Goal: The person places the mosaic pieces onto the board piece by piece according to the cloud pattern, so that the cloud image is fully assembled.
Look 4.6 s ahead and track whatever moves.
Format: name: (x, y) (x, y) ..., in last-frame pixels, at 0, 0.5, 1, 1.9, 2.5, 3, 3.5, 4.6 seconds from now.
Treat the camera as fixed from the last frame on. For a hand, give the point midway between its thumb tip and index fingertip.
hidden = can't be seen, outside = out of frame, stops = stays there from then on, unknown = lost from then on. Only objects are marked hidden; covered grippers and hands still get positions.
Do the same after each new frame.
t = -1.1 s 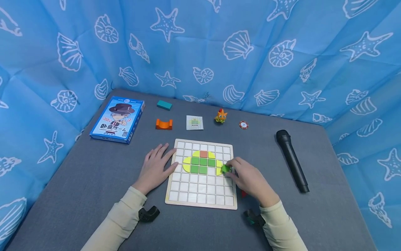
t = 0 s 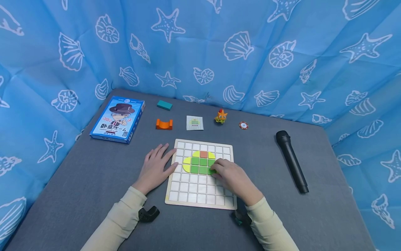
red triangle mosaic tile: (237, 180) (237, 180) (237, 180) (238, 176) (238, 176) (238, 175) (237, 179) (219, 176)
right hand: (215, 174) (215, 175) (240, 180) (243, 175) (242, 176) (242, 176) (243, 176) (224, 177)

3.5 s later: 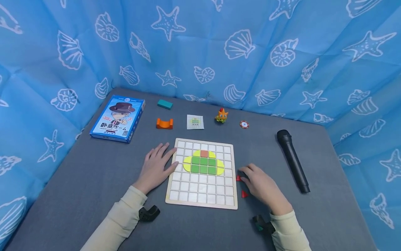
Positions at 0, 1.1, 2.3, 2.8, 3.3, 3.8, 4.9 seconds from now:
red triangle mosaic tile: (238, 178) (220, 175) (194, 179) stops
red triangle mosaic tile: hidden hidden (253, 190) (253, 190) (252, 189) (252, 189) (240, 181)
right hand: (244, 176) (224, 177) (197, 181) (207, 180) (250, 184) (257, 189) (244, 182)

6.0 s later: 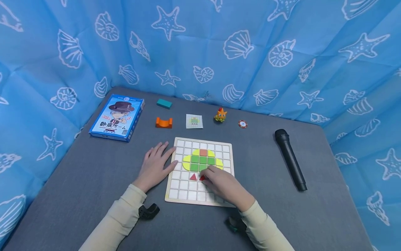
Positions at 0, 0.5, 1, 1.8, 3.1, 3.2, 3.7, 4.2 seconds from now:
red triangle mosaic tile: hidden hidden hidden (243, 185) (243, 185) (243, 185) (242, 182) (218, 179)
right hand: (205, 180) (203, 181) (218, 178) (244, 186) (246, 184) (246, 185) (244, 183) (223, 180)

